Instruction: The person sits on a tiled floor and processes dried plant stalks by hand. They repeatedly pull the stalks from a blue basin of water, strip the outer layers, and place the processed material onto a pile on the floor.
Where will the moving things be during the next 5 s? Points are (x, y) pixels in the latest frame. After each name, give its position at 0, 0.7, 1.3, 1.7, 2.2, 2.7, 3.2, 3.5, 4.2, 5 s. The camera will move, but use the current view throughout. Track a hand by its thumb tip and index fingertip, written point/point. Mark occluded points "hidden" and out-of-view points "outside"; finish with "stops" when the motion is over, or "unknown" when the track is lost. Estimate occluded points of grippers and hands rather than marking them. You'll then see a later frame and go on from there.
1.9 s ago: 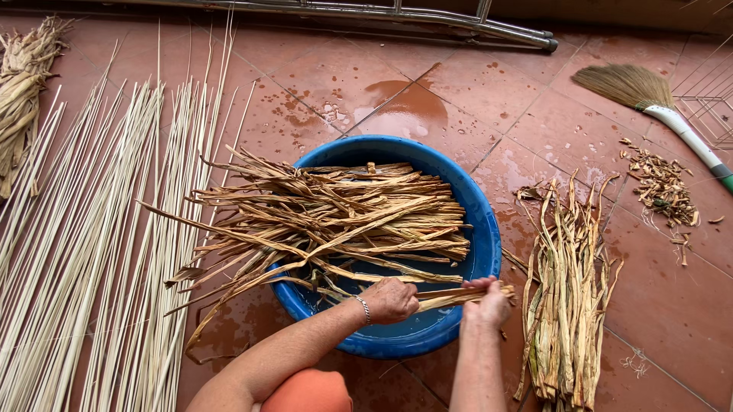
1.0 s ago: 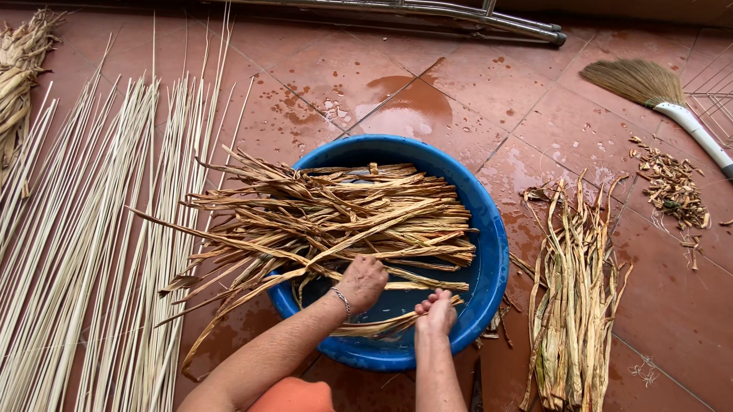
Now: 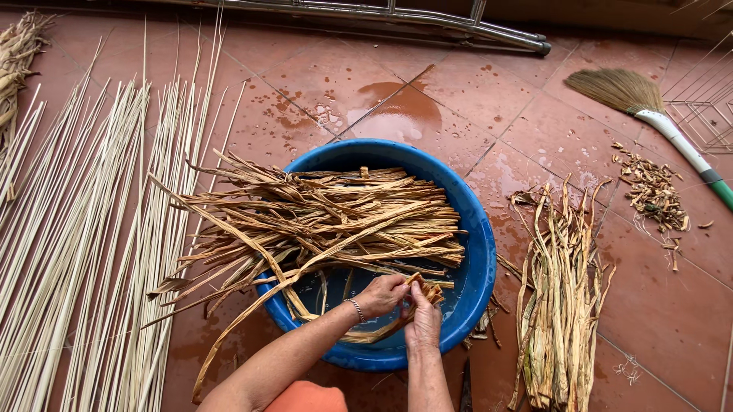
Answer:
thick bunch of wet tan stalks: (372, 334) (385, 304) (437, 307) (444, 307) (407, 301) (371, 329) (379, 339) (376, 338) (372, 331) (431, 314)
left hand: (410, 285)/(408, 291) (416, 298)/(405, 304) (414, 313)/(405, 313) (386, 307)/(384, 309) (350, 296)/(350, 294) (363, 257)/(362, 256) (338, 330)/(342, 318) (366, 311)/(356, 298) (414, 274)/(415, 283) (404, 316)/(399, 315)
right hand: (418, 282)/(417, 282) (439, 274)/(430, 274) (544, 298)/(542, 290) (586, 317)/(586, 309) (493, 269)/(492, 270) (417, 279)/(415, 284) (411, 297)/(410, 299) (410, 282)/(410, 282) (421, 265)/(410, 263) (528, 291)/(523, 289)

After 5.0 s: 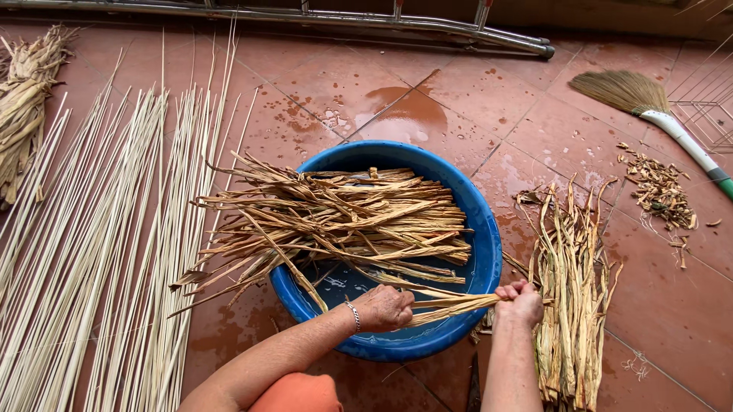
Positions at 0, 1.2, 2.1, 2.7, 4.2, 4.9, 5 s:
thick bunch of wet tan stalks: (433, 308) (467, 316) (484, 274) (403, 319) (403, 315) (425, 296) (427, 296)
left hand: (407, 307)/(402, 307) (333, 301)/(329, 307) (319, 266)/(320, 270) (350, 307)/(359, 287) (421, 266)/(425, 269) (419, 295)/(412, 296) (409, 300)/(402, 301)
right hand: (528, 286)/(522, 284) (613, 339)/(613, 334) (645, 301)/(633, 294) (432, 257)/(431, 260) (431, 262)/(427, 257) (476, 264)/(471, 266) (500, 265)/(494, 267)

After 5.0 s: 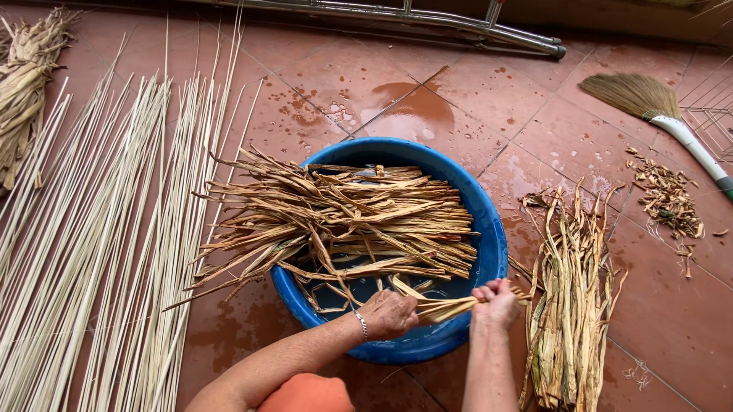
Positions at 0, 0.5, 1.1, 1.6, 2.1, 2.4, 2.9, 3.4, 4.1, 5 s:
thick bunch of wet tan stalks: (431, 309) (445, 312) (390, 337) (393, 336) (403, 326) (395, 321) (395, 315) (429, 308) (486, 310) (443, 285)
left hand: (412, 314)/(405, 314) (343, 291)/(335, 290) (375, 282)/(379, 275) (378, 275)/(379, 277) (390, 292)/(389, 297) (419, 272)/(422, 274) (419, 285)/(409, 291) (408, 308)/(400, 309) (365, 311)/(358, 314) (357, 292)/(383, 274)
right hand: (507, 279)/(500, 280) (536, 285)/(538, 291) (424, 294)/(424, 294) (431, 298)/(436, 293) (441, 275)/(445, 275) (426, 271)/(421, 264) (437, 269)/(428, 269) (499, 274)/(492, 278) (600, 318)/(604, 317) (509, 257)/(513, 259)

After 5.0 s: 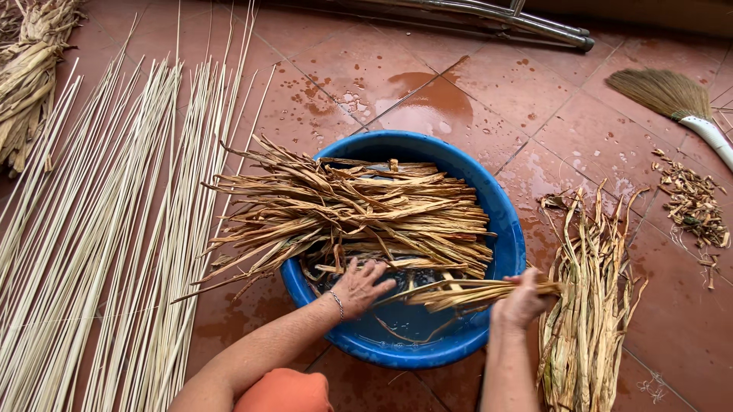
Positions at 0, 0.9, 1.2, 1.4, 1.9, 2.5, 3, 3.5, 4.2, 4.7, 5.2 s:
thick bunch of wet tan stalks: (458, 295) (429, 304) (467, 292) (487, 286) (560, 340) (642, 358) outside outside (645, 333) (625, 341) (621, 325)
left hand: (367, 297)/(395, 280) (434, 308)/(429, 257) (476, 319)/(472, 306) (471, 307)/(467, 300) (427, 326)/(413, 321) (497, 269)/(499, 273) (515, 345)/(502, 335) (694, 189)/outside (454, 332)/(458, 329) (435, 335)/(435, 334) (422, 333)/(422, 332)
right hand: (531, 270)/(535, 273) (475, 249)/(465, 256) (545, 245)/(525, 253) (614, 251)/(595, 254) outside outside outside outside outside (602, 411)/(612, 410) (597, 364)/(592, 366)

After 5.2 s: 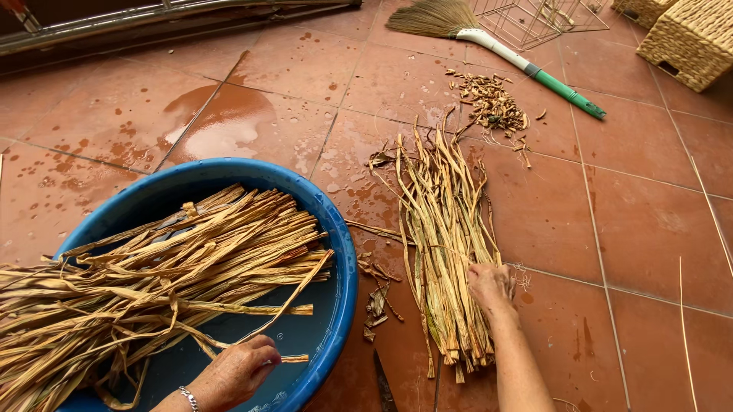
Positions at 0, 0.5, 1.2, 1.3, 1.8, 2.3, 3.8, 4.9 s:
thin bunch of wet tan stalks: hidden hidden (273, 329) (271, 324) (258, 344) (308, 308) (272, 354) (262, 406)
left hand: (275, 369)/(279, 365) (263, 364)/(265, 362) (255, 348)/(261, 346) (259, 343)/(262, 349) (265, 317)/(274, 318) (318, 314)/(311, 316) (192, 386)/(199, 368) (294, 324)/(290, 345)
right hand: (472, 276)/(472, 279) (486, 270)/(487, 249) (301, 324)/(315, 326) (288, 334)/(295, 343) (273, 302)/(268, 301) (362, 242)/(351, 245) (346, 282)/(348, 281) (299, 304)/(285, 309)

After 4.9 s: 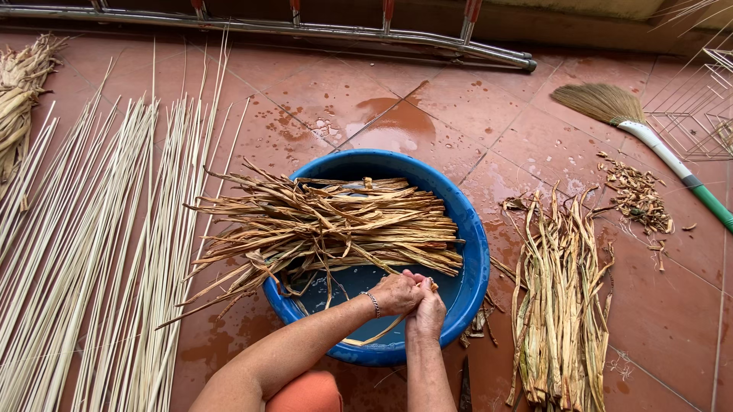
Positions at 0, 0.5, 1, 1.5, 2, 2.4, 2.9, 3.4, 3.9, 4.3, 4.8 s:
thin bunch of wet tan stalks: (378, 336) (428, 302) (462, 307) (360, 335) (370, 333) (379, 327) (394, 295) (428, 302) (430, 308) (450, 318) (452, 308)
left hand: (425, 289)/(411, 305) (422, 304)/(414, 313) (371, 297)/(358, 306) (367, 292)/(369, 278) (340, 319)/(349, 310) (412, 276)/(407, 279) (430, 287)/(422, 291) (424, 309)/(415, 309) (401, 315)/(393, 315) (376, 314)/(370, 316) (335, 291)/(331, 291)
right hand: (430, 278)/(418, 276) (494, 277)/(487, 273) (593, 325)/(589, 314) (430, 280)/(428, 284) (431, 275)/(428, 283) (424, 272)/(426, 274) (444, 271)/(431, 271) (499, 283)/(493, 285) (549, 315)/(548, 311) (595, 339)/(591, 330) (616, 349)/(610, 338)

